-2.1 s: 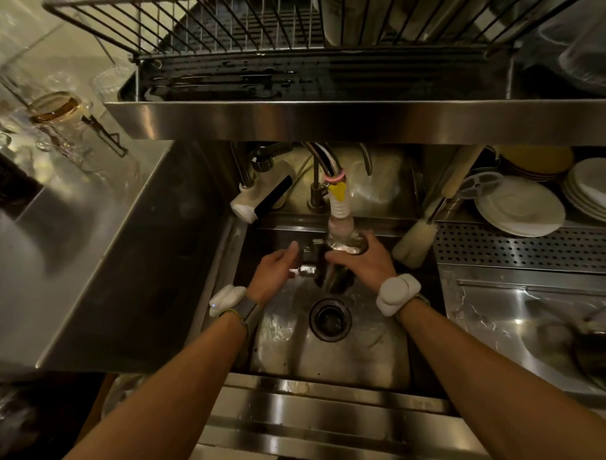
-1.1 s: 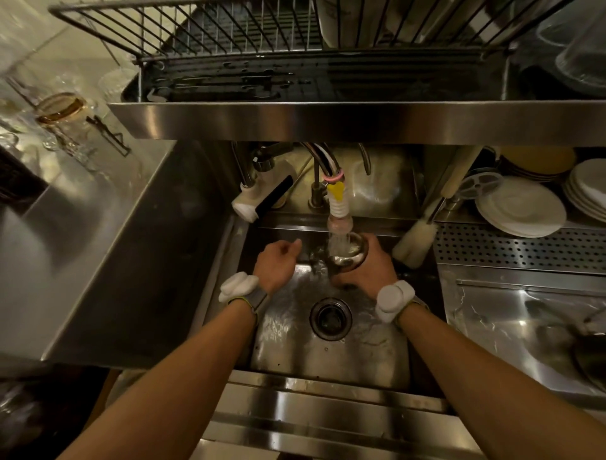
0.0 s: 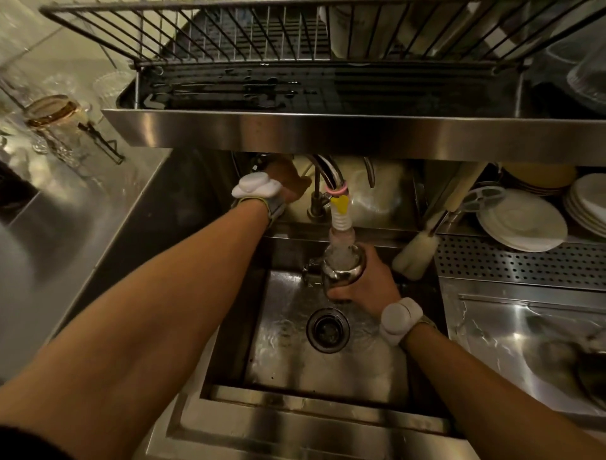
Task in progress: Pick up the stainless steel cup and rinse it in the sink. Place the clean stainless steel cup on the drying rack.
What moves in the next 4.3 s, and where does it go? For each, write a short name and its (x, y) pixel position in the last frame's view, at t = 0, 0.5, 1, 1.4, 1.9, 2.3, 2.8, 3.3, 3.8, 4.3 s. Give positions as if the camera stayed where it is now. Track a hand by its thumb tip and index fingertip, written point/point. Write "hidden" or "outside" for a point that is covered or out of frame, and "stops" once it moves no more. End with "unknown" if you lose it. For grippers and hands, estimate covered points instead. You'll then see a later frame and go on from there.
small stainless steel cup with handle: (342, 267) (343, 268) (348, 273) (341, 279) (346, 279) (338, 299) (333, 307) (335, 324) (345, 332) (519, 330)
faucet lever handle: (265, 161) (271, 162) (277, 167) stops
left hand: (306, 174)/(287, 174) (297, 180)/(290, 166) (306, 228)/(301, 235) (322, 267)/(331, 275) (337, 261)/(342, 253) (329, 275)/(336, 273) (328, 287)/(333, 281) (326, 298)/(338, 304) (340, 295)/(347, 304) (508, 269)/(489, 284)
right hand: (327, 295)/(349, 246) (329, 295)/(353, 246) (331, 298)/(360, 257) (326, 301)/(350, 262) (350, 269)/(348, 253) (341, 284)/(336, 274) (334, 292)/(329, 285) (338, 301)/(324, 307) (348, 301)/(335, 308) (503, 287)/(482, 286)

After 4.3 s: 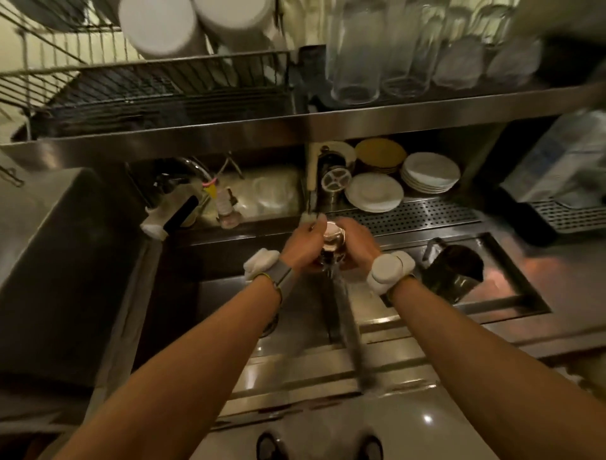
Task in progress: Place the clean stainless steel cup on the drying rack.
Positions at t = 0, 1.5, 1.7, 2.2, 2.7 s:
small stainless steel cup with handle: (331, 242) (367, 263) stops
tall stainless steel cup with dark interior: (452, 272) (452, 272) (452, 272) (440, 274) (435, 207)
left hand: (326, 210)/(331, 228) (367, 219)/(361, 237) (400, 217)/(396, 223) (447, 238)/(446, 236) (416, 200)/(413, 176)
right hand: (333, 225)/(328, 230) (392, 233)/(388, 246) (418, 227)/(409, 223) (446, 272)/(463, 240) (445, 213)/(452, 174)

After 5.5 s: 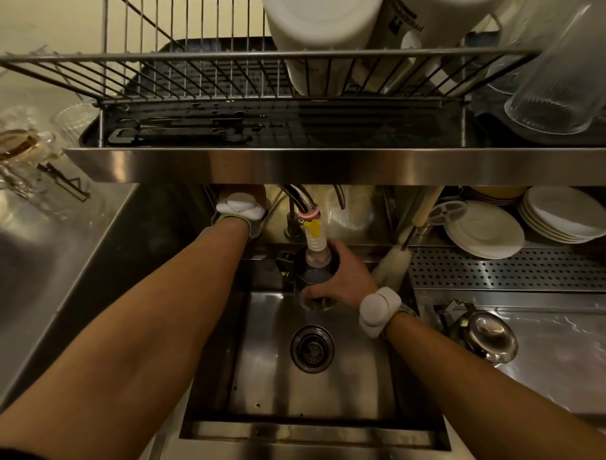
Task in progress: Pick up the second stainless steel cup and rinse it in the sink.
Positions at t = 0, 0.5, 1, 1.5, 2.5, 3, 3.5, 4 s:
tall stainless steel cup with dark interior: (316, 275) (320, 283) (316, 295) (310, 300) (297, 293) (309, 289) (299, 306) (254, 290)
right hand: (301, 292)/(316, 242) (306, 291)/(323, 243) (308, 295)/(323, 248) (309, 297)/(322, 252) (305, 298)/(313, 253) (311, 295)/(320, 248) (318, 323)/(328, 269) (324, 306)/(339, 260)

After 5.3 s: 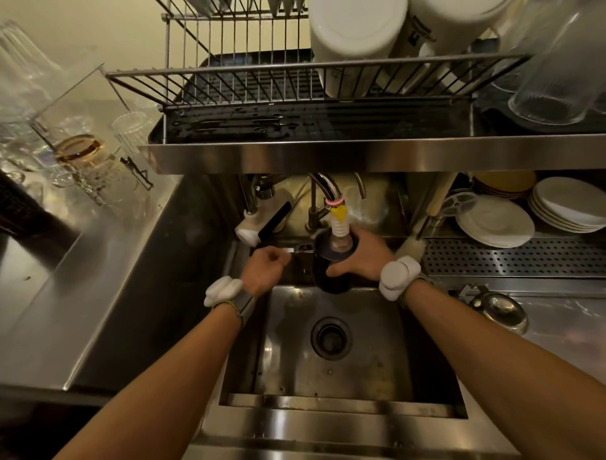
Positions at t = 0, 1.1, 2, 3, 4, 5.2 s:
tall stainless steel cup with dark interior: (334, 260) (334, 263) (334, 268) (299, 253) (337, 264) (338, 269)
left hand: (288, 253)/(290, 257) (278, 257)/(281, 263) (306, 247)/(309, 252) (314, 253)/(307, 253) (289, 238)/(292, 253) (285, 236)/(292, 251)
right hand: (327, 274)/(334, 236) (331, 275)/(335, 239) (327, 280)/(334, 243) (348, 286)/(353, 256) (331, 275)/(345, 231) (331, 274)/(343, 232)

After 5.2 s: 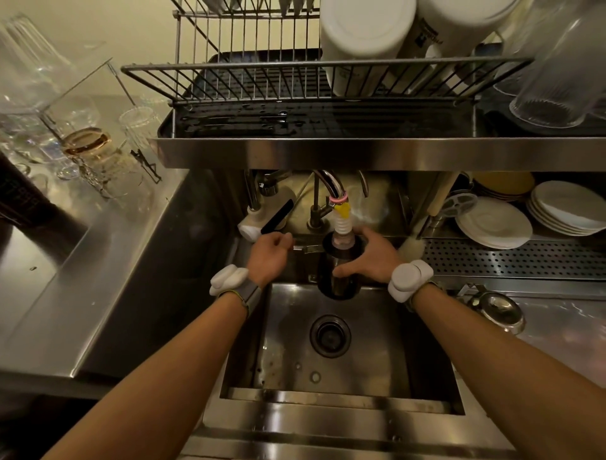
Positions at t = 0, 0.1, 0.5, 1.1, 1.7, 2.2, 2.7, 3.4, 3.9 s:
tall stainless steel cup with dark interior: (340, 266) (340, 257) (334, 257) (344, 260) (315, 278) (297, 248) (339, 273) (332, 251) (339, 251)
left hand: (288, 232)/(294, 247) (286, 230)/(294, 244) (282, 233)/(289, 245) (286, 232)/(295, 246) (319, 265)/(310, 275) (317, 252)/(307, 251) (321, 255)/(322, 266) (291, 231)/(292, 251) (282, 228)/(291, 245)
right hand: (333, 270)/(345, 230) (333, 264)/(348, 223) (330, 264)/(341, 224) (338, 266)/(346, 221) (348, 300)/(359, 253) (350, 295)/(360, 253) (339, 289)/(348, 242) (327, 263)/(334, 223) (332, 263)/(340, 221)

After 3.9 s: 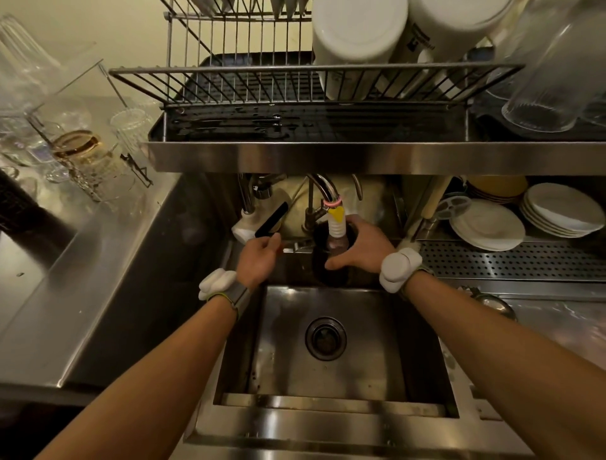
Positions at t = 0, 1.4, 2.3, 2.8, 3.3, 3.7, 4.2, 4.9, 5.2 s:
tall stainless steel cup with dark interior: (333, 254) (337, 264) (293, 248) (341, 276) (339, 253) (334, 264) (324, 276) (292, 234) (310, 262)
left hand: (277, 232)/(286, 249) (311, 244)/(314, 254) (310, 263)/(306, 258) (319, 254)/(323, 262) (287, 234)/(293, 250) (288, 232)/(295, 251) (316, 254)/(313, 269) (314, 259)/(310, 255) (318, 250)/(308, 255)
right hand: (327, 267)/(335, 224) (334, 270)/(344, 227) (348, 292)/(358, 253) (335, 283)/(345, 240) (332, 265)/(343, 219) (331, 275)/(336, 228) (329, 294)/(345, 243) (343, 287)/(359, 245) (344, 289)/(355, 250)

